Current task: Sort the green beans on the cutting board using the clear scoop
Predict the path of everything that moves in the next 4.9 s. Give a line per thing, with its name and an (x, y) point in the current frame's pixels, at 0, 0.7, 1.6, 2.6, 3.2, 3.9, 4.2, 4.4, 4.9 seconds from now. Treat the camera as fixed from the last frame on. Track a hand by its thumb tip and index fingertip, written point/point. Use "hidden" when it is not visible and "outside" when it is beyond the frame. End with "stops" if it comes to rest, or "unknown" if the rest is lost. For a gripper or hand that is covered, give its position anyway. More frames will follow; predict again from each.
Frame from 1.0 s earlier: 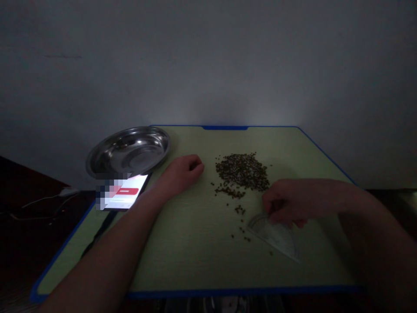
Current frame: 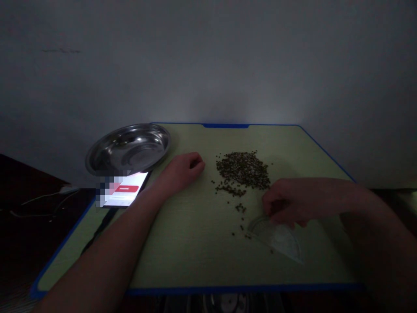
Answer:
clear plastic protractor scoop: (278, 237) (267, 231) (269, 245) (267, 223) (272, 227) (261, 218) (263, 222) (264, 222) (256, 220)
right hand: (276, 225)/(279, 226) (267, 219)/(272, 222) (269, 227)/(272, 229) (270, 211)/(275, 215) (270, 216)/(276, 217) (258, 207)/(263, 211) (259, 210)/(262, 214) (261, 212)/(264, 215) (251, 208)/(255, 212)

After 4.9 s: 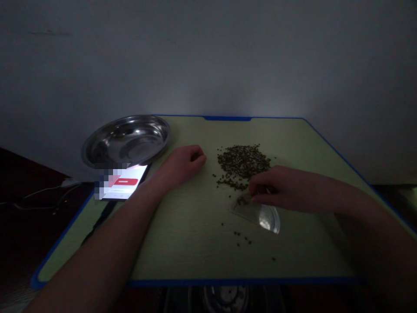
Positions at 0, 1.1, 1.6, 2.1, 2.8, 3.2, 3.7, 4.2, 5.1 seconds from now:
clear plastic protractor scoop: (257, 213) (240, 250) (261, 255) (258, 183) (242, 192) (273, 152) (266, 158) (272, 154) (275, 145)
right hand: (253, 202)/(256, 205) (237, 238)/(239, 242) (260, 240)/(264, 241) (262, 175)/(271, 183) (242, 181)/(243, 186) (277, 139)/(277, 148) (271, 150)/(277, 160) (271, 146)/(280, 157) (280, 134)/(282, 145)

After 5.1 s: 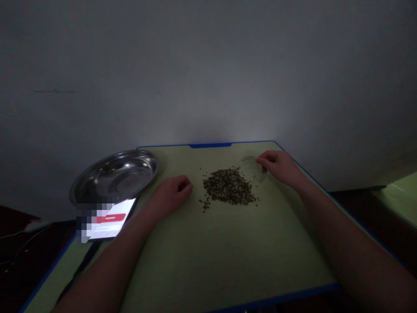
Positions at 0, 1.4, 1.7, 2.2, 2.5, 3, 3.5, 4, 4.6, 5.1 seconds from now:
clear plastic protractor scoop: (253, 169) (231, 200) (228, 212) (225, 218) (239, 228) (243, 215) (239, 218) (236, 218) (233, 215) (236, 222)
right hand: (255, 160)/(259, 168) (227, 190)/(227, 195) (225, 200)/(228, 206) (221, 206)/(224, 212) (230, 218)/(235, 225) (236, 203)/(241, 209) (231, 206)/(236, 212) (230, 207)/(235, 212) (227, 206)/(233, 211) (228, 211)/(235, 216)

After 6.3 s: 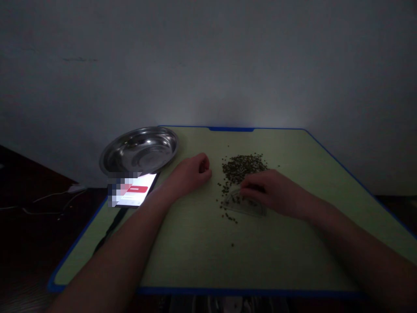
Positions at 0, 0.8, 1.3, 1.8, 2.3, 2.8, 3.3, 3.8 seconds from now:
clear plastic protractor scoop: (244, 203) (235, 214) (230, 225) (221, 229) (192, 258) (226, 256) (228, 239) (240, 275)
right hand: (240, 192)/(243, 198) (230, 202)/(231, 206) (223, 215)/(226, 219) (217, 218)/(221, 221) (212, 246)/(193, 255) (241, 248)/(229, 266) (230, 229)/(220, 225) (242, 267)/(233, 260)

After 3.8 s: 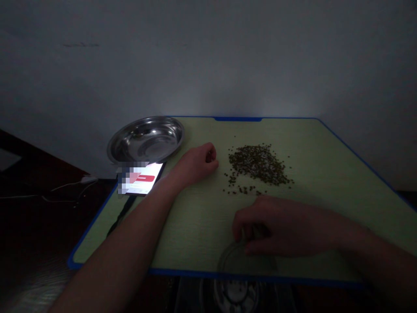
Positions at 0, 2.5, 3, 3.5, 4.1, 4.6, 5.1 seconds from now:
clear plastic protractor scoop: (246, 260) (270, 178) (269, 177) (274, 197) (282, 197) (284, 210) (304, 227)
right hand: (249, 253)/(240, 247) (276, 177)/(278, 175) (275, 175)/(278, 175) (277, 188)/(279, 187) (283, 188)/(288, 187) (286, 201)/(291, 200) (306, 220)/(306, 219)

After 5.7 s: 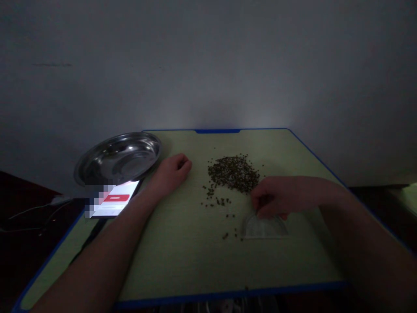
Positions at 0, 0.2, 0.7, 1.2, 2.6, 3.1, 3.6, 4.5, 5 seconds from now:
clear plastic protractor scoop: (264, 226) (260, 218) (252, 215) (237, 215) (241, 273) (240, 224) (232, 221) (198, 167) (196, 183)
left hand: (190, 164)/(188, 171) (190, 164)/(188, 171) (190, 166)/(188, 172) (192, 165)/(189, 173) (193, 166)/(191, 173) (192, 166)/(190, 174) (192, 167)/(190, 174) (182, 157)/(182, 166) (179, 155)/(181, 165)
right hand: (262, 219)/(264, 218) (259, 211)/(262, 212) (251, 208)/(258, 209) (238, 205)/(242, 209) (236, 263)/(243, 258) (239, 216)/(251, 222) (231, 210)/(241, 214) (196, 158)/(195, 163) (189, 174)/(186, 178)

